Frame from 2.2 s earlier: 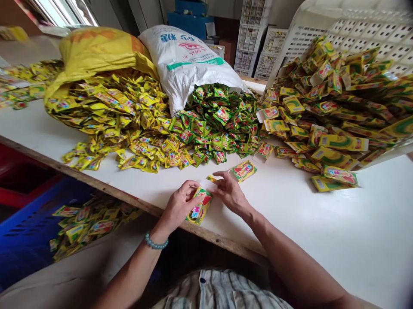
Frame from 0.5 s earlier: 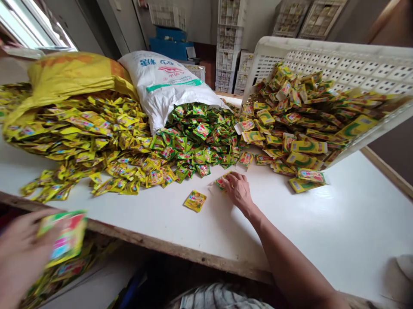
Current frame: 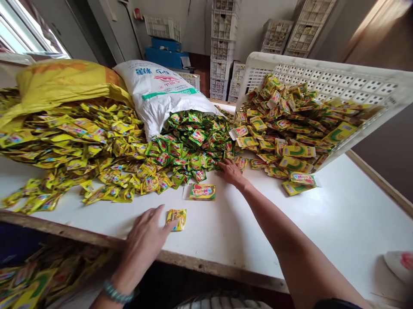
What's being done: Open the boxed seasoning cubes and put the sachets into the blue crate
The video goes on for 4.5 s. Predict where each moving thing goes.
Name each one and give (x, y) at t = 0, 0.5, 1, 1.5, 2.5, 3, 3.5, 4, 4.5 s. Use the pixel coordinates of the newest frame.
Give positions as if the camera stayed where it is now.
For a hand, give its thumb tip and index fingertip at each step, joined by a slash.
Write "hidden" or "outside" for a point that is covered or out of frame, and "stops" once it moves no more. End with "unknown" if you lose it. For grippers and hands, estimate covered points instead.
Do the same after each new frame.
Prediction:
yellow-green seasoning box: (202, 192) (202, 192) (202, 192) (202, 192) (191, 201) (197, 215) (203, 225) (197, 228) (193, 224)
small yellow sachet: (176, 220) (184, 215) (195, 224) (195, 220) (193, 217) (210, 199) (206, 205) hidden hidden
small green sachet: hidden (224, 184) (203, 213) (205, 212) (204, 213) (217, 195) (210, 201) (201, 206) hidden
left hand: (169, 216)/(162, 204) (186, 212)/(182, 210) (197, 213)/(199, 210) (202, 208)/(199, 207) (198, 213)/(193, 201) (198, 207)/(195, 203) (211, 218)/(207, 208) (205, 220)/(202, 212) (195, 214)/(182, 202)
right hand: (218, 169)/(218, 161) (220, 185)/(220, 185) (200, 216)/(203, 208) (198, 218)/(198, 209) (200, 223)/(203, 214) (213, 198)/(213, 194) (208, 208)/(209, 200) (204, 207)/(197, 194) (202, 203)/(201, 200)

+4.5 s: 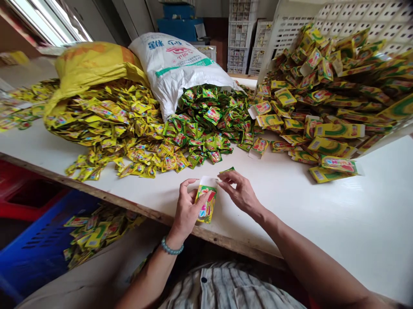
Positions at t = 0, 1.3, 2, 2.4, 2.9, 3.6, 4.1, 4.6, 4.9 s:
yellow-green seasoning box: (206, 203) (208, 211) (207, 211) (210, 210) (210, 210) (209, 210) (203, 212) hidden hidden
small green sachet: (226, 173) (226, 173) (226, 173) (226, 173) (226, 173) (226, 173) (226, 173) (218, 181) (225, 177)
left hand: (208, 194)/(196, 181) (211, 197)/(202, 189) (210, 197)/(208, 188) (211, 198)/(210, 186) (210, 197)/(210, 187) (210, 199)/(210, 187) (204, 194)/(200, 183) (130, 183)/(127, 178) (182, 168)/(185, 161)
right hand: (216, 184)/(215, 181) (211, 192)/(212, 194) (212, 193)/(209, 196) (213, 192)/(212, 199) (217, 192)/(215, 199) (216, 196)/(211, 197) (209, 196)/(202, 192) (219, 188)/(217, 180) (228, 179)/(225, 179)

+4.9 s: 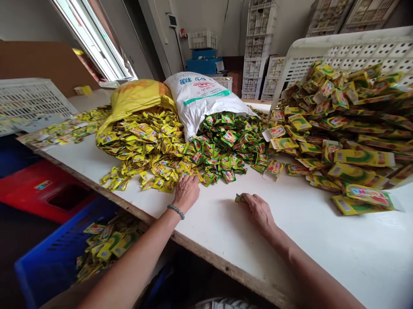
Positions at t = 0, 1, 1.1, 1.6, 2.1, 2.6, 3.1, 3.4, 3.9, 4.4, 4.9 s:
small green sachet: (241, 198) (240, 195) (247, 190) (251, 190) (254, 190) (257, 189) (249, 201) (243, 204) (257, 188) (256, 200) (247, 199)
small yellow sachet: hidden (236, 205) (242, 200) (247, 197) (251, 196) (255, 194) (246, 206) (241, 208) (255, 192) (251, 205) (243, 201)
yellow-green seasoning box: hidden hidden hidden hidden hidden (245, 201) (232, 206) (231, 212) (232, 206) (235, 217) (233, 215)
yellow-green seasoning box: hidden hidden hidden hidden hidden (287, 196) (271, 199) stops
left hand: (198, 185)/(201, 178) (236, 199)/(231, 193) (244, 197)/(235, 190) (239, 191)/(232, 190) (239, 192)/(234, 193) (240, 199)/(233, 197) (231, 192)/(230, 191) (232, 193)/(230, 192) (239, 197)/(237, 191) (245, 206)/(242, 200) (244, 206)/(240, 196)
right hand: (242, 200)/(239, 200) (237, 195)/(243, 196) (243, 191)/(245, 190) (285, 141)/(286, 144) unknown

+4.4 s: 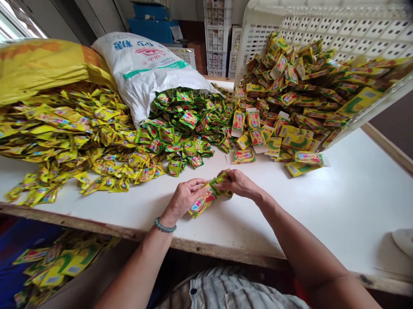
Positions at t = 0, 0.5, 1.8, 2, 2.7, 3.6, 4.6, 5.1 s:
small green sachet: (221, 181) (212, 181) hidden hidden hidden hidden hidden hidden
yellow-green seasoning box: (202, 202) (200, 200) (197, 195) (199, 192) (200, 195) (198, 194) hidden hidden
yellow-green seasoning box: (228, 193) (228, 193) (228, 193) (228, 193) (228, 193) (228, 193) (204, 205) (197, 216)
left hand: (210, 189)/(209, 184) (210, 189)/(207, 179) (205, 183)/(199, 176) (204, 182)/(196, 171) (207, 184)/(200, 176) (204, 183)/(203, 175) unknown
right hand: (215, 186)/(217, 185) (209, 180)/(216, 183) (204, 183)/(205, 188) (208, 179)/(206, 175) (208, 182)/(208, 184) (206, 183)/(205, 191) (201, 194)/(201, 184) (207, 184)/(205, 171)

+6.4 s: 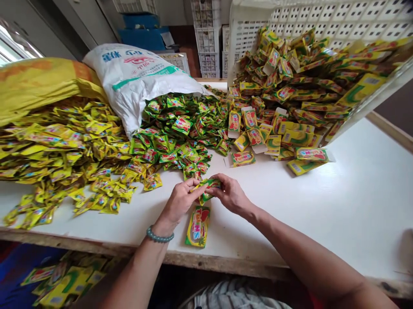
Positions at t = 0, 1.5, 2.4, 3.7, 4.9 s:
yellow-green seasoning box: (198, 227) (197, 213) (198, 213) (192, 204) (190, 208)
small green sachet: (210, 185) (215, 186) (208, 192) hidden hidden
small yellow sachet: (201, 189) (209, 192) hidden hidden hidden
left hand: (206, 186)/(205, 188) (208, 204)/(208, 194) (208, 203)/(208, 195) (193, 193)/(188, 185) (194, 195)/(189, 190)
right hand: (204, 188)/(208, 183) (208, 188)/(214, 188) (209, 192)/(209, 178) (197, 196)/(198, 182) (200, 198)/(192, 197)

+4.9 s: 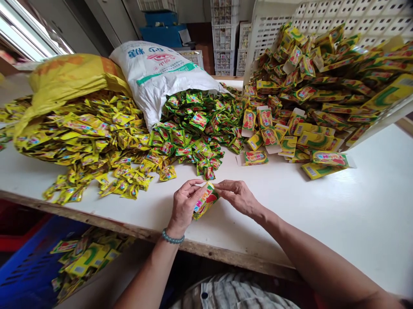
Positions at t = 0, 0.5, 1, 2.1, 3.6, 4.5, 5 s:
yellow-green seasoning box: (255, 157) (255, 157) (255, 157) (255, 157) (219, 175) (219, 208) (218, 206)
small green sachet: hidden hidden (209, 173) (223, 181) (235, 184) (233, 183) (232, 183)
small yellow sachet: (167, 173) (167, 173) (167, 173) (222, 188) (228, 190) (229, 189) (227, 186)
left hand: (209, 188)/(204, 183) (206, 186)/(202, 178) (102, 211)/(103, 205) (225, 184)/(218, 177) (219, 181)/(212, 175) (232, 196)/(230, 187) (231, 195)/(228, 185)
right hand: (215, 191)/(207, 189) (204, 195)/(199, 183) (206, 186)/(202, 175) (228, 181)/(230, 181) (227, 183)/(230, 184) (228, 184)/(224, 176) (226, 182)/(234, 189)

